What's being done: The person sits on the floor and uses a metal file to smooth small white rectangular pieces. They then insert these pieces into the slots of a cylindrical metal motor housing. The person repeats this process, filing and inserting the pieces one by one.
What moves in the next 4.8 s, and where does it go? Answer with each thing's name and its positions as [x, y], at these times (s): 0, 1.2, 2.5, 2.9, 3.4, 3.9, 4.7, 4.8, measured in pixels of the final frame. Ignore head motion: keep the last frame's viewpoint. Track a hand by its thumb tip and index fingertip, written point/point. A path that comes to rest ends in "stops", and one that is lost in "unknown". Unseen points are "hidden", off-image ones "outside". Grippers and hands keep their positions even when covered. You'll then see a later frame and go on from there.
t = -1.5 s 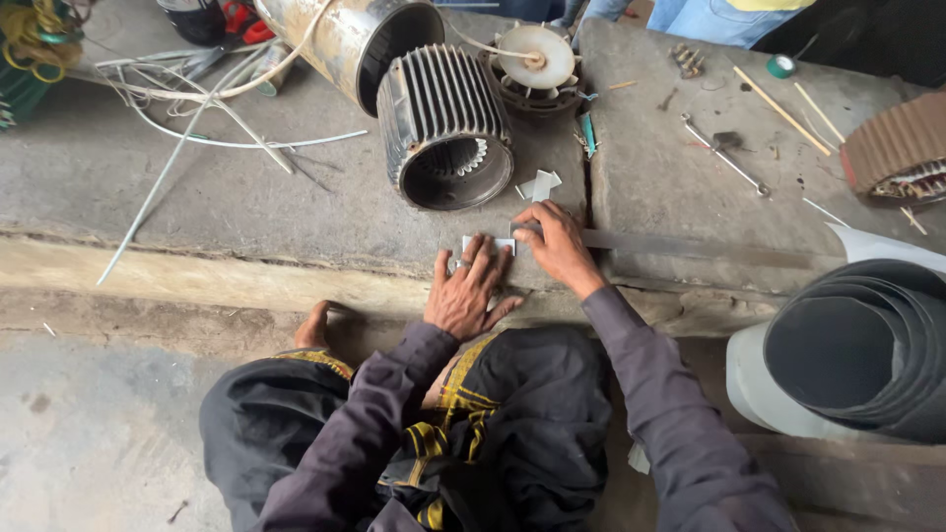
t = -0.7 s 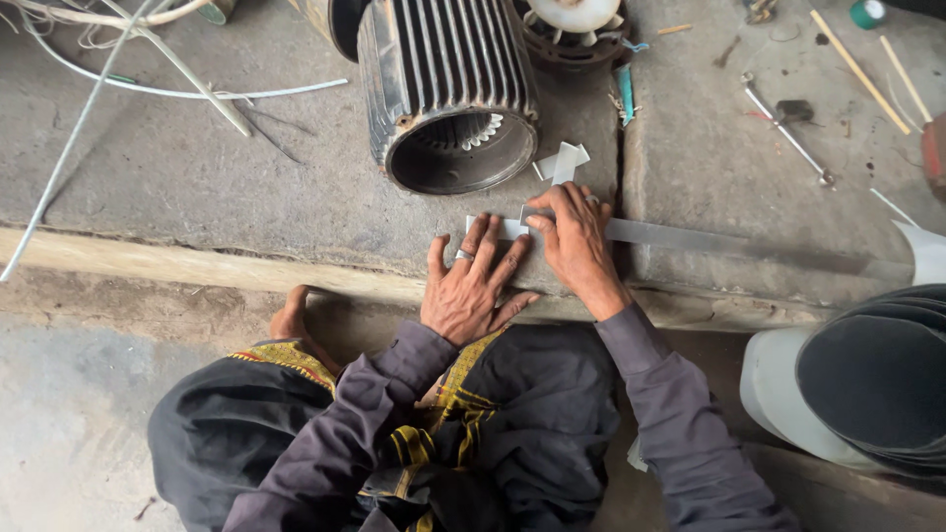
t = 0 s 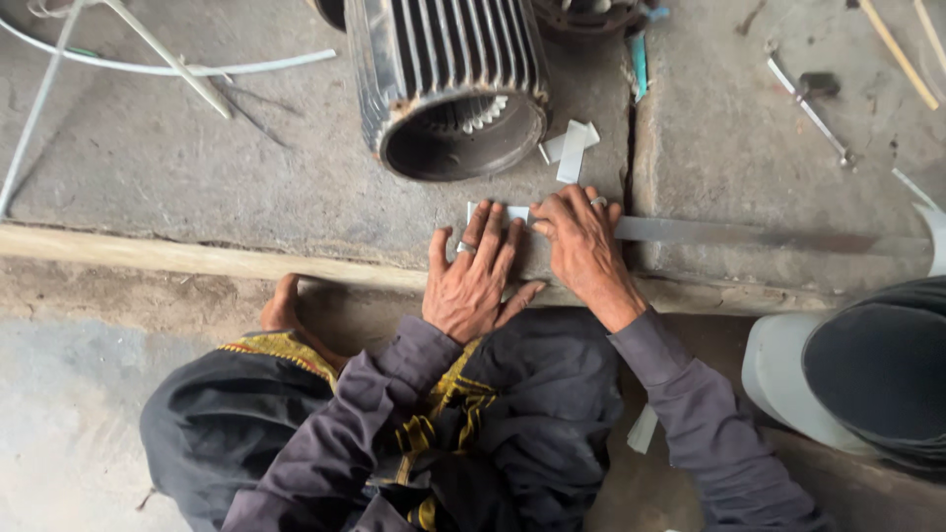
long flat metal file (steel rule): [732, 235] [643, 230] [720, 258] [729, 253] [717, 247] [716, 248] [717, 254] [723, 248]
left hand: [539, 284]/[512, 215] [530, 301]/[511, 238] [553, 311]/[530, 229] [554, 302]/[528, 224] [558, 321]/[539, 235] [559, 310]/[527, 239] [552, 308]/[538, 235] [547, 305]/[533, 238]
right hand: [541, 220]/[536, 211] [535, 234]/[530, 214] [542, 228]/[543, 219] [543, 206]/[540, 194] [546, 215]/[552, 204] [550, 231]/[549, 222] [549, 203]/[552, 195] [548, 199]/[552, 193]

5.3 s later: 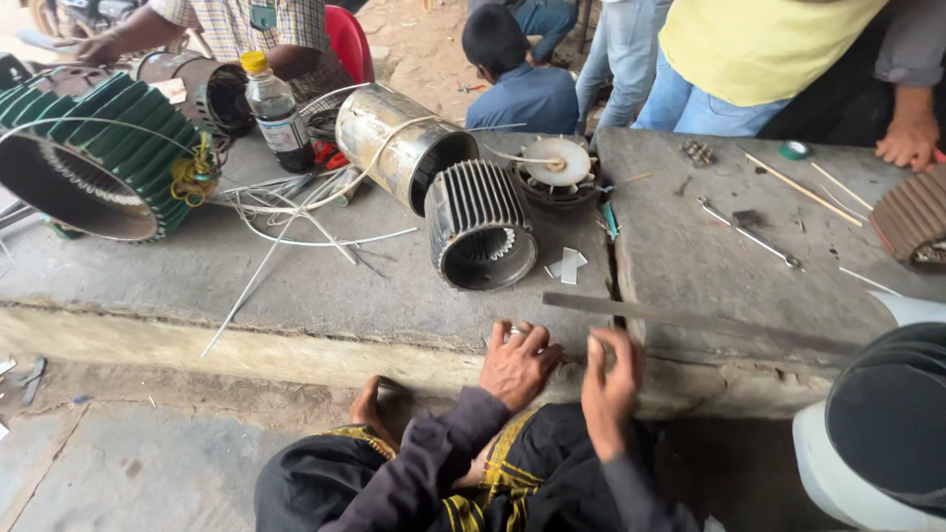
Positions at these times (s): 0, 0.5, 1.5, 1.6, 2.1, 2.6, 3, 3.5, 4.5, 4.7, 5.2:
long flat metal file (steel rule): [698, 322] [698, 322] [698, 322] [698, 322] [698, 322] [687, 305] [698, 295] [688, 296] stops
small white rectangular piece: [548, 335] [585, 400] hidden hidden hidden hidden [548, 280] [514, 294] [521, 300] stops
left hand: [554, 360]/[557, 349] [555, 419]/[577, 399] [513, 382]/[515, 362] [509, 394]/[508, 367] [514, 352]/[505, 340] [525, 295]/[515, 278] [523, 309]/[527, 293] [567, 337]/[531, 294] [566, 346]/[537, 302] [561, 347]/[538, 304] [556, 348]/[533, 306]
right hand: [594, 344]/[597, 339] [597, 390]/[585, 370] [542, 373]/[545, 366] [535, 380]/[540, 375] [528, 363]/[527, 362] [564, 300]/[547, 276] [557, 281]/[555, 272] [545, 288]/[546, 277] [548, 283]/[549, 273] [549, 292]/[549, 284] [549, 300]/[547, 293]

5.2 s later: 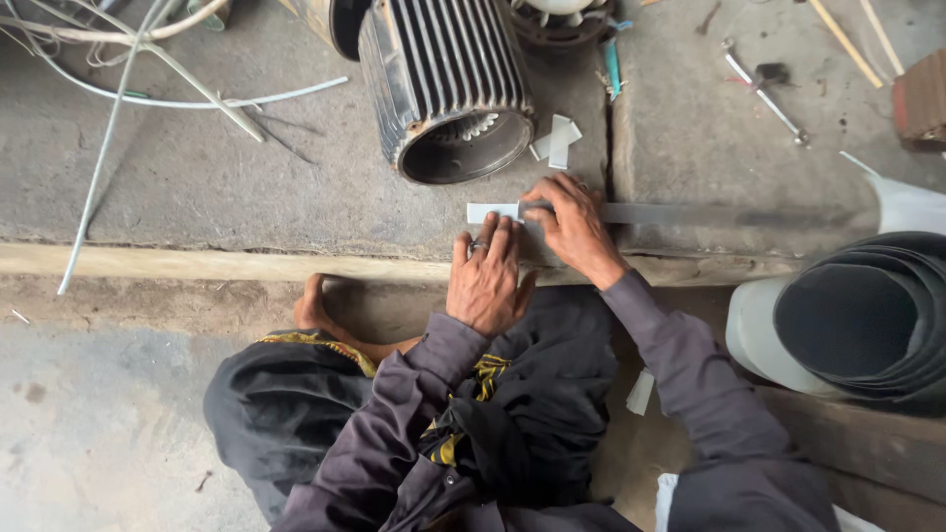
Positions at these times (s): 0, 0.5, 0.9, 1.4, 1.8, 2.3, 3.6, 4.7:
long flat metal file (steel rule): [695, 216] [701, 212] [698, 218] [726, 237] [642, 218] stops
small white rectangular piece: [494, 213] [492, 209] [493, 211] [508, 219] [500, 257] [495, 262] [514, 351] [526, 365]
left hand: [535, 275]/[510, 221] [531, 274]/[511, 222] [528, 270]/[519, 220] [533, 280]/[524, 234] [504, 278]/[518, 264] [511, 281]/[517, 266] [484, 347]/[486, 319] [507, 387]/[512, 345]
right hand: [529, 211]/[527, 201] [539, 214]/[528, 205] [530, 213]/[530, 202] [544, 200]/[545, 190] [567, 269]/[571, 265] [567, 315]/[568, 310] [526, 371]/[527, 350] [510, 379]/[515, 362]

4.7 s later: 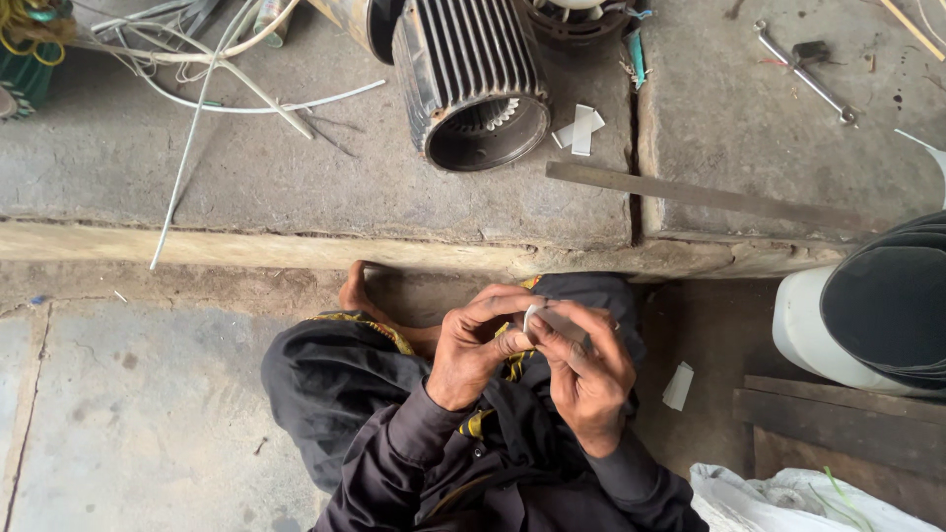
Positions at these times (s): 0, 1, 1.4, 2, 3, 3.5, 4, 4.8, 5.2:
small white rectangular piece: [550, 322] [544, 288] [492, 221] [484, 135] [496, 144] [493, 152] [514, 164] [560, 68] [572, 43]
ribbed cylindrical metal motor housing: [470, 77] [470, 77] [470, 77] [470, 77] [470, 77] hidden hidden [475, 69] [487, 47]
left hand: [533, 345]/[538, 306] [513, 286]/[516, 274] [485, 219]/[484, 211] [398, 178]/[398, 168] [360, 160]/[358, 148] unknown
right hand: [534, 335]/[537, 316] [534, 297]/[542, 272] [496, 226]/[498, 217] [485, 138]/[492, 133] [485, 134]/[492, 130] [482, 138]/[488, 130] [508, 167]/[519, 153] [560, 74]/[562, 65] [571, 49]/[571, 36]

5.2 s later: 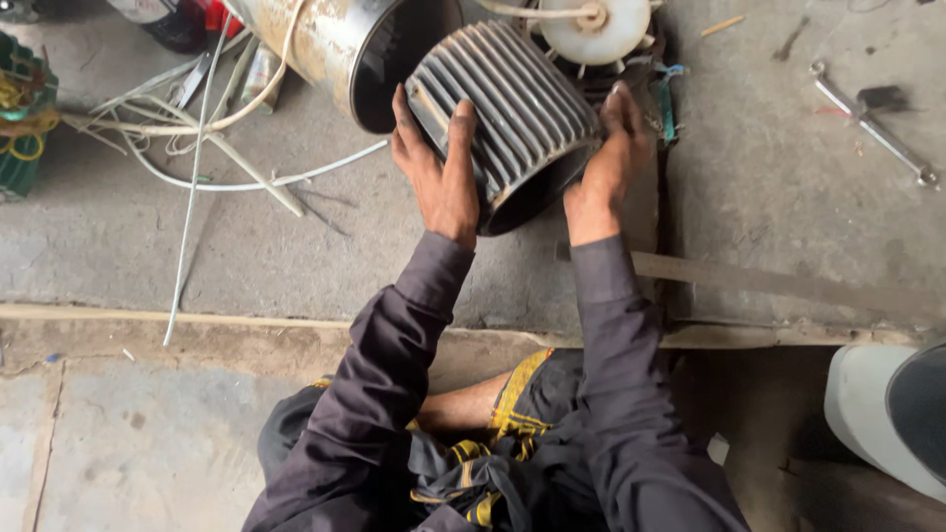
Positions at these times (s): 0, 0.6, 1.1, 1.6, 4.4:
small white rectangular piece: [616, 89] [627, 165] [542, 394] [515, 447] [536, 190]
ribbed cylindrical metal motor housing: [503, 126] [500, 155] [500, 155] [500, 155] [532, 149]
left hand: [462, 113]/[393, 86] [446, 163]/[399, 120] [510, 405]/[515, 371] [506, 443]/[503, 433] [498, 123]/[487, 111]
right hand: [613, 98]/[616, 78] [621, 186]/[634, 159] [526, 405]/[553, 371] [514, 461]/[521, 443] [525, 202]/[555, 179]

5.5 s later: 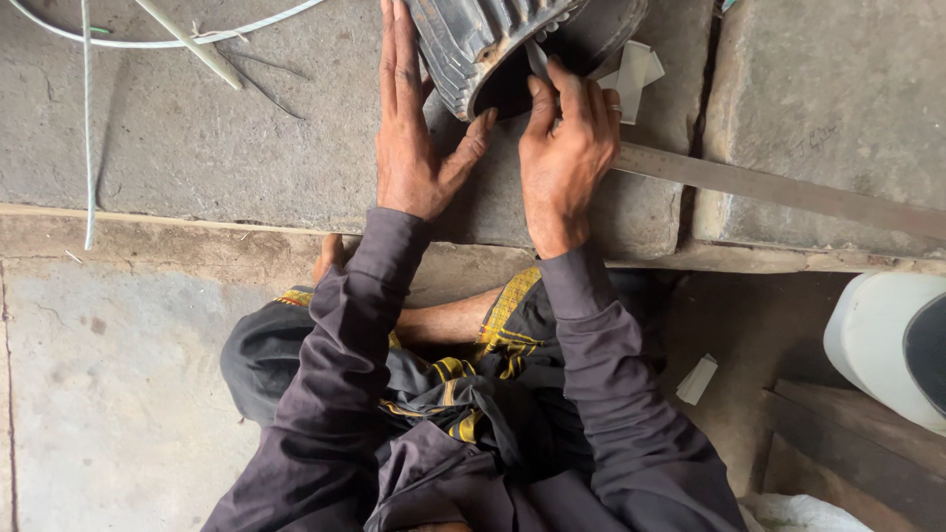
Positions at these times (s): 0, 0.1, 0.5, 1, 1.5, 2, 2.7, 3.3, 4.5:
ribbed cylindrical metal motor housing: [517, 27] [517, 27] [514, 32] [511, 37] [508, 32] [506, 40] [506, 37] [508, 31] outside
small white rectangular piece: [631, 81] [631, 81] [631, 81] [631, 81] [631, 81] hidden hidden hidden [596, 180]
left hand: [495, 120]/[392, 28] [493, 116]/[392, 27] [489, 120]/[388, 31] [495, 129]/[387, 33] [491, 124]/[383, 31] [494, 133]/[388, 37] [492, 126]/[387, 38] [495, 119]/[390, 27] [517, 309]/[493, 244]
right hand: [539, 81]/[552, 67] [539, 71]/[542, 58] [538, 84]/[560, 59] [544, 63]/[545, 54] [530, 59]/[543, 54] [542, 68]/[556, 48] [534, 52]/[557, 46] [542, 35]/[559, 27] [626, 226]/[617, 218]

